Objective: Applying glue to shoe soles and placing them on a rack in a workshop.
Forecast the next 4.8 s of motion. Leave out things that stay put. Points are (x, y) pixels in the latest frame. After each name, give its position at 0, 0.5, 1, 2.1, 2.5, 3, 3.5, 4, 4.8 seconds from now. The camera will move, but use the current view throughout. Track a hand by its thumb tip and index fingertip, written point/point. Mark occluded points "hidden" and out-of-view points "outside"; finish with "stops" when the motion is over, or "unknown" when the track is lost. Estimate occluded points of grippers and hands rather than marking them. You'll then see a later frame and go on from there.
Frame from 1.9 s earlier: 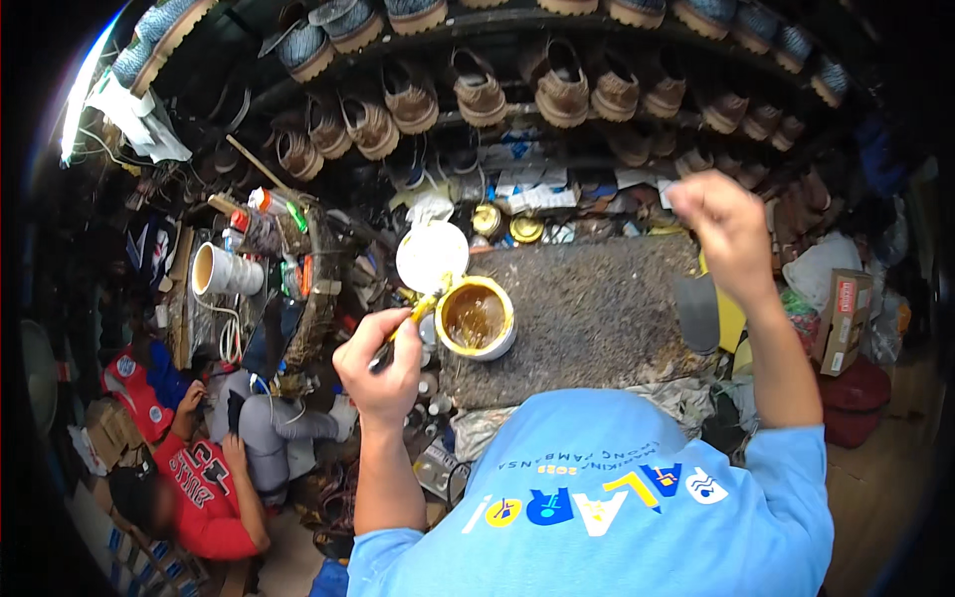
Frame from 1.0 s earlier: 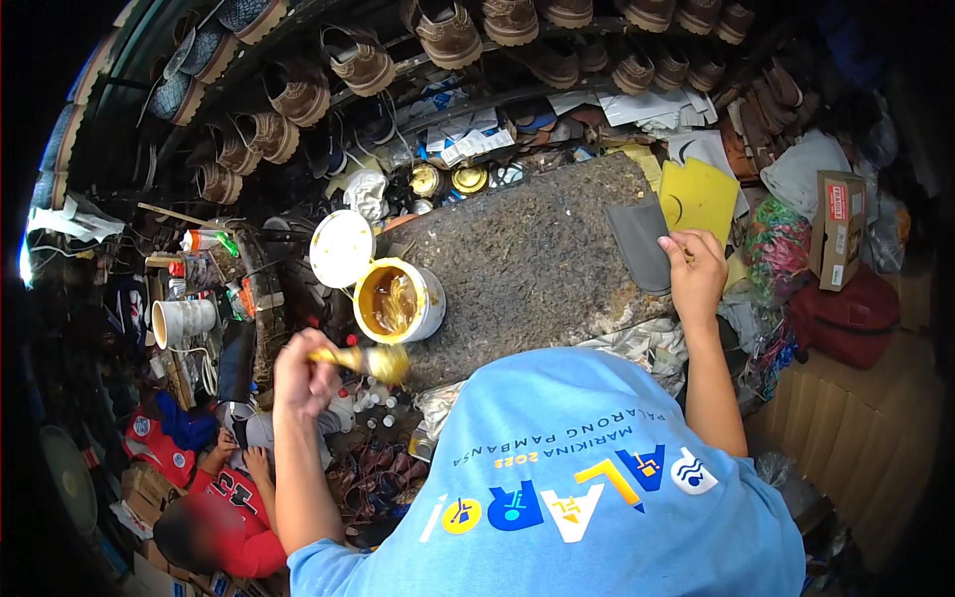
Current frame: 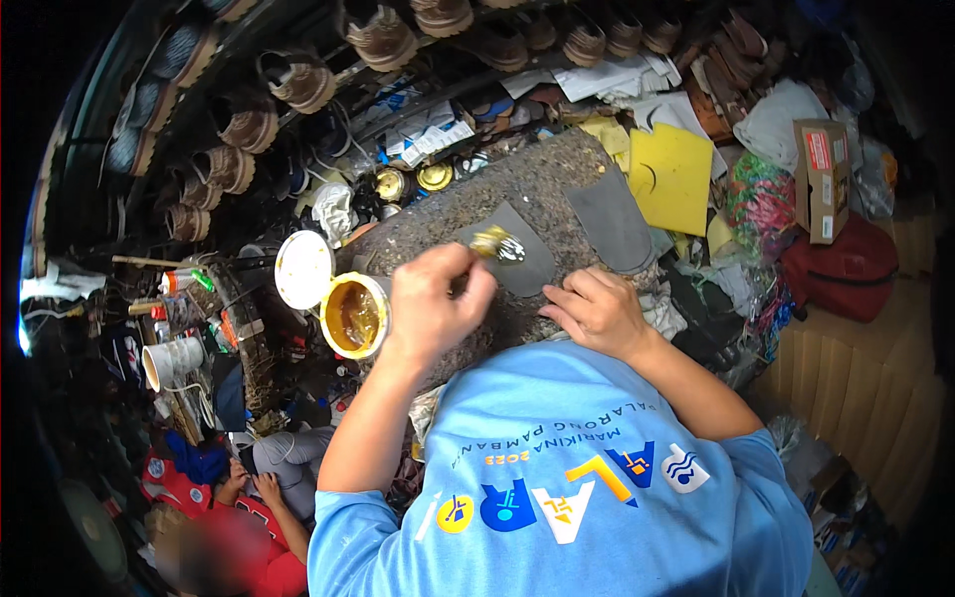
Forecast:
yellow glue brush: (477, 251) (526, 246) (517, 237) (478, 243) (446, 236) (513, 289) (513, 247) (506, 269) (512, 284)
left hand: (473, 267)/(473, 262) (520, 262)/(514, 268) (506, 243)/(497, 252) (459, 244)/(456, 248) (431, 241)/(431, 251) (503, 288)/(497, 298) (500, 255)/(503, 250) (492, 288)/(495, 282) (496, 300)/(500, 292)
right hand: (548, 315)/(552, 295) (545, 313)/(548, 296) (545, 313)/(550, 300) (547, 312)/(550, 302) (548, 311)/(551, 299) (554, 310)/(560, 300) (587, 301)/(585, 285) (598, 293)/(595, 276) (581, 297)/(580, 274)

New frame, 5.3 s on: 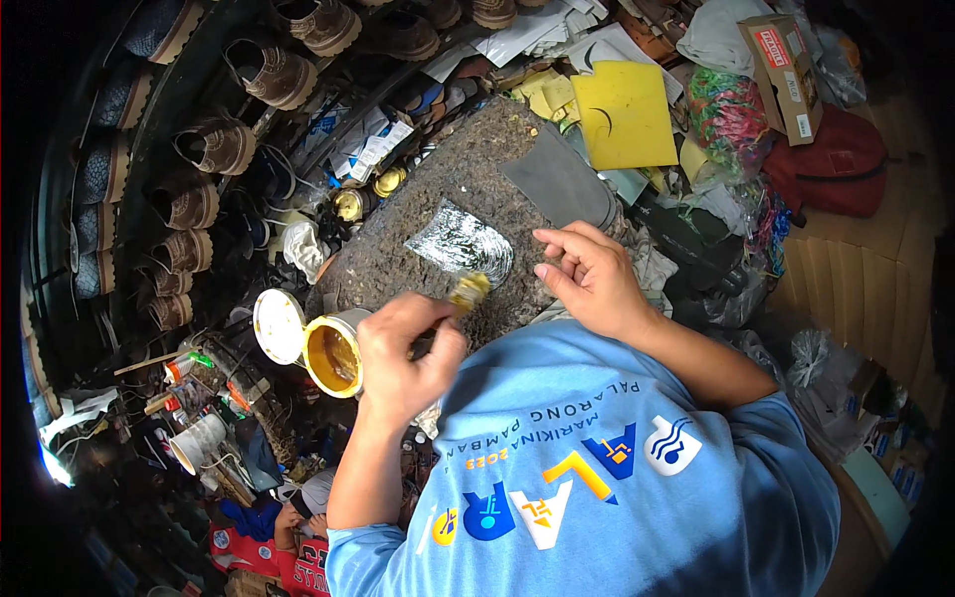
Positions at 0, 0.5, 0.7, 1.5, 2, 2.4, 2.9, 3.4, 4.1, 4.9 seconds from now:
yellow glue brush: (458, 303) (413, 291) (456, 308) (414, 230) (415, 218) (405, 273) (402, 351) (362, 359) (349, 381) (346, 391)
gray rounded sole piece: (461, 245) (461, 245) (461, 245) (461, 245) (461, 245) (461, 248) (453, 252) (414, 244) hidden hidden
left hand: (446, 324)/(447, 314) (410, 308)/(412, 301) (447, 324)/(454, 314) (404, 234)/(406, 234) (414, 229)/(412, 235) (394, 286)/(398, 283) (383, 387)/(384, 372) (356, 400)/(354, 389) (353, 398)/(349, 392) (343, 415)/(345, 407)
right hand: (542, 274)/(536, 238) (528, 288)/(528, 216) (519, 279)/(512, 210) (513, 251)/(503, 203) (512, 257)/(501, 205) (517, 257)/(496, 228) (506, 259)/(522, 257) (487, 206)/(471, 207) unknown

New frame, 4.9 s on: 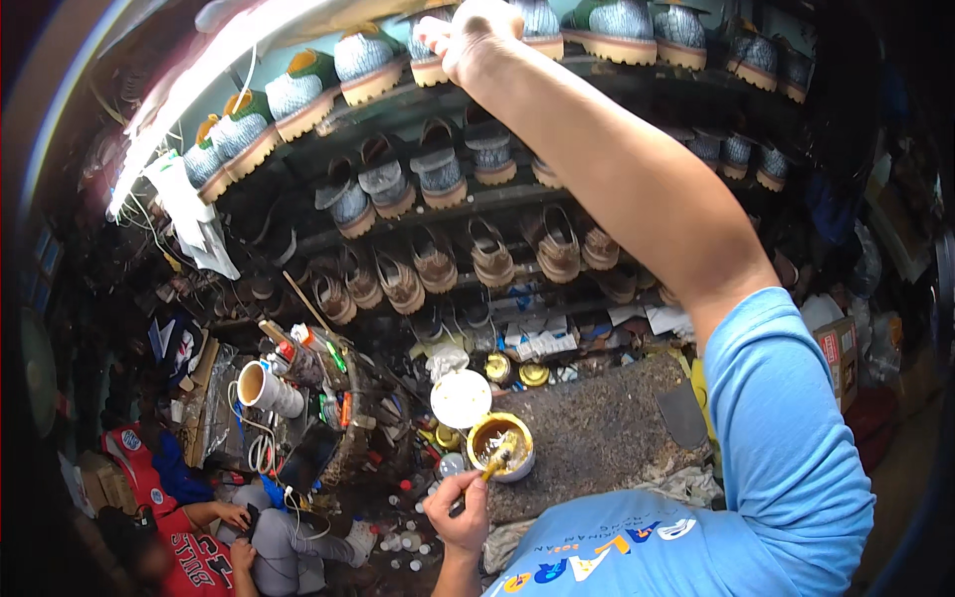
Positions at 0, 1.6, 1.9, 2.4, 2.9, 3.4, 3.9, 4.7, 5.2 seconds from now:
yellow glue brush: (492, 466) (415, 409) (575, 420) (605, 424) (612, 406) (603, 393) (596, 401) (603, 411) (624, 450)
gray rounded sole piece: (682, 415) (610, 429) stops
left hand: (476, 480)/(478, 477) (359, 402)/(399, 403) (559, 427)/(560, 424) (604, 427)/(597, 431) (609, 414)/(603, 417) (598, 395)/(591, 398) (591, 406)/(583, 412) (598, 417)/(598, 419) (620, 457)/(617, 456)
right hand: outside (625, 425)/(627, 420) (620, 453)/(629, 442) (622, 475)/(629, 463) (620, 472)/(626, 461) (621, 471)/(627, 463) (624, 471)/(629, 462) (651, 455)/(652, 446) (660, 444)/(657, 438)

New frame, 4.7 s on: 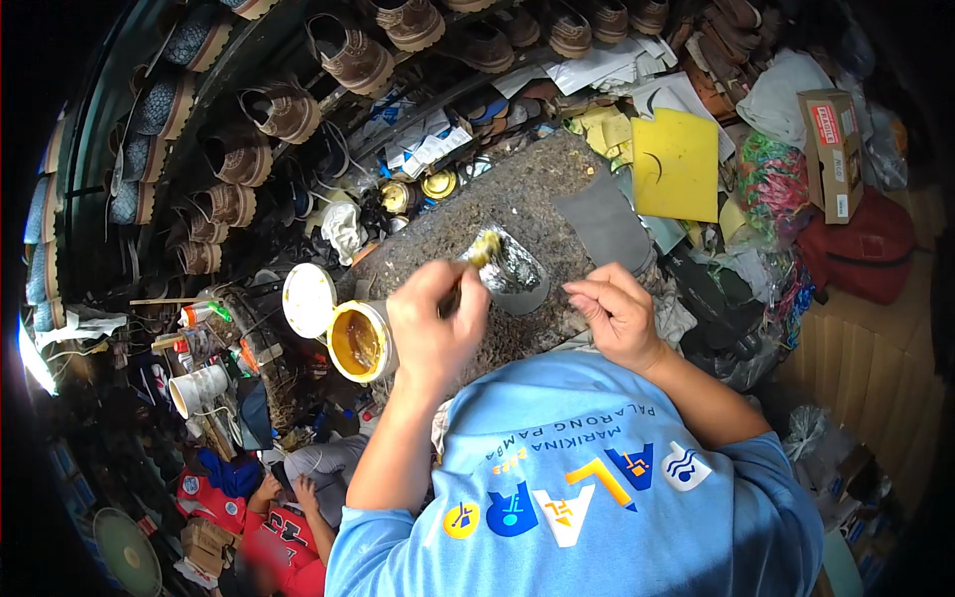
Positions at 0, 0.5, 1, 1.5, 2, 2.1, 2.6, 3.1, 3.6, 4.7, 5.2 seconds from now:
yellow glue brush: (473, 260) (520, 310) (514, 280) (509, 326) (484, 312) (506, 330) (480, 290) (494, 323) (464, 267) (479, 327) (515, 341)
left hand: (465, 274)/(470, 272) (515, 324)/(513, 319) (507, 296)/(506, 296) (494, 345)/(497, 341) (470, 339)/(476, 329) (491, 351)/(497, 344) (467, 313)/(473, 311) (480, 347)/(482, 344) (455, 283)/(455, 285) (464, 347)/(469, 343) (489, 337)/(498, 340)
right hand: (574, 300)/(572, 287) (585, 282)/(579, 271) (586, 273)/(580, 266) (583, 271)/(579, 264) (579, 271)/(577, 264) (576, 270)/(574, 263) (574, 281)/(570, 262) (552, 318)/(549, 260) (553, 318)/(548, 257) (550, 281)/(560, 277) (545, 277)/(562, 277)

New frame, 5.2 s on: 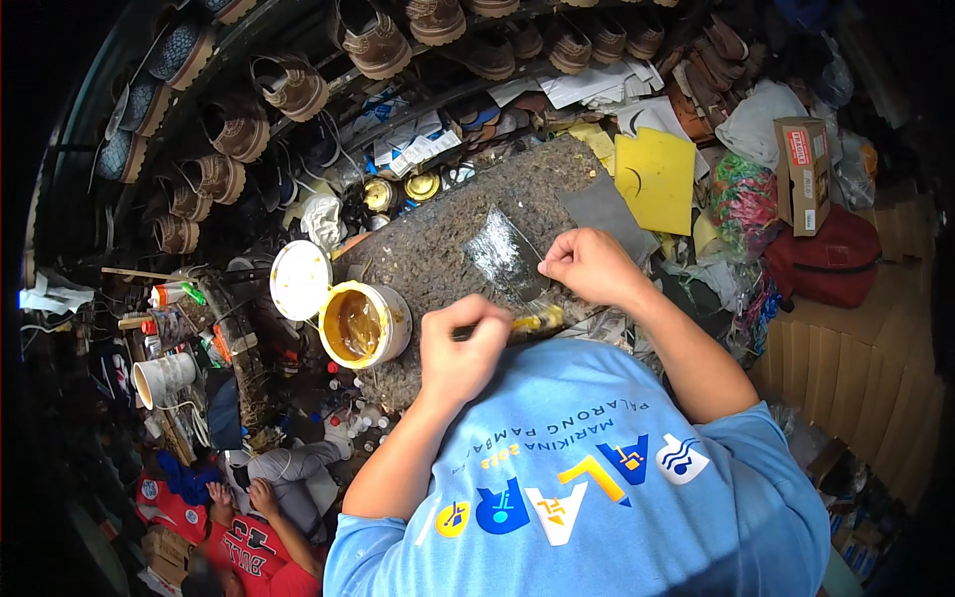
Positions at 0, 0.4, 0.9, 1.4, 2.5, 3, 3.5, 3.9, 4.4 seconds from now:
yellow glue brush: (519, 322) (363, 364) (341, 383) (333, 401) (284, 391) (340, 327) (341, 325) (346, 417) (246, 336)
gray rounded sole piece: (504, 255) (488, 221) (106, 80) hidden hidden hidden hidden hidden hidden
gray rounded sole piece: (607, 215) (607, 215) (607, 215) (607, 215) (607, 215) (610, 216) (568, 238) (503, 250) (513, 249)
left hand: (494, 317)/(501, 322) (289, 359)/(315, 361) (299, 404)/(311, 399) (309, 425)/(310, 418) (257, 397)/(278, 393) (296, 322)/(306, 334) (294, 322)/(309, 335) (290, 391)/(310, 407) (183, 388)/(209, 358)
right hand: (540, 267)/(555, 269) (538, 205)/(527, 210) unknown

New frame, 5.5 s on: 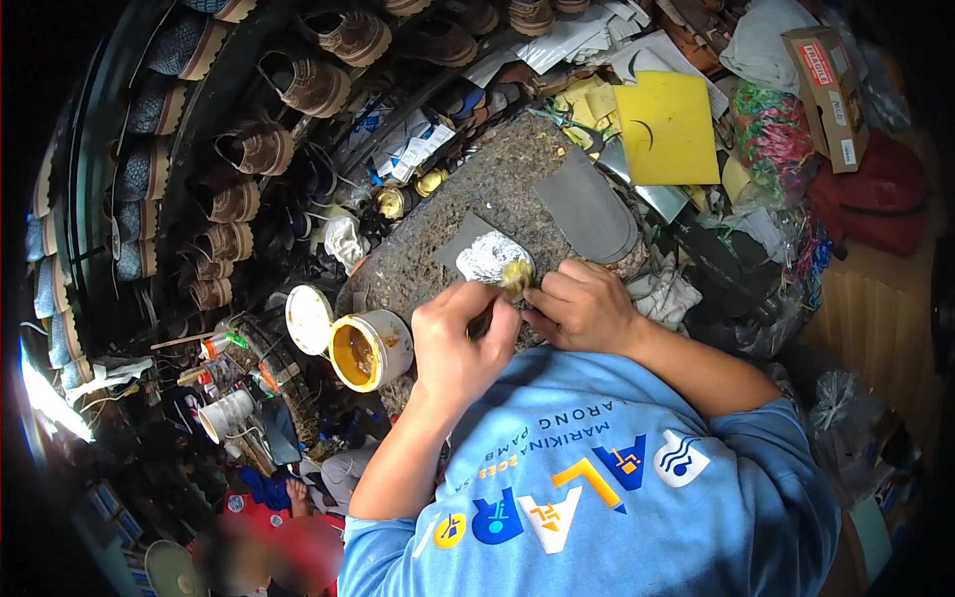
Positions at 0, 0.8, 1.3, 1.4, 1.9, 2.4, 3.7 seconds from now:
yellow glue brush: (504, 287) (457, 240) (446, 254) (457, 273) (427, 278) (398, 265) (465, 261)
left hand: (495, 299)/(493, 296) (444, 247)/(442, 249) (428, 265)/(430, 266) (432, 272)/(434, 273) (422, 289)/(420, 291) (400, 287)/(399, 279) (455, 277)/(456, 276)

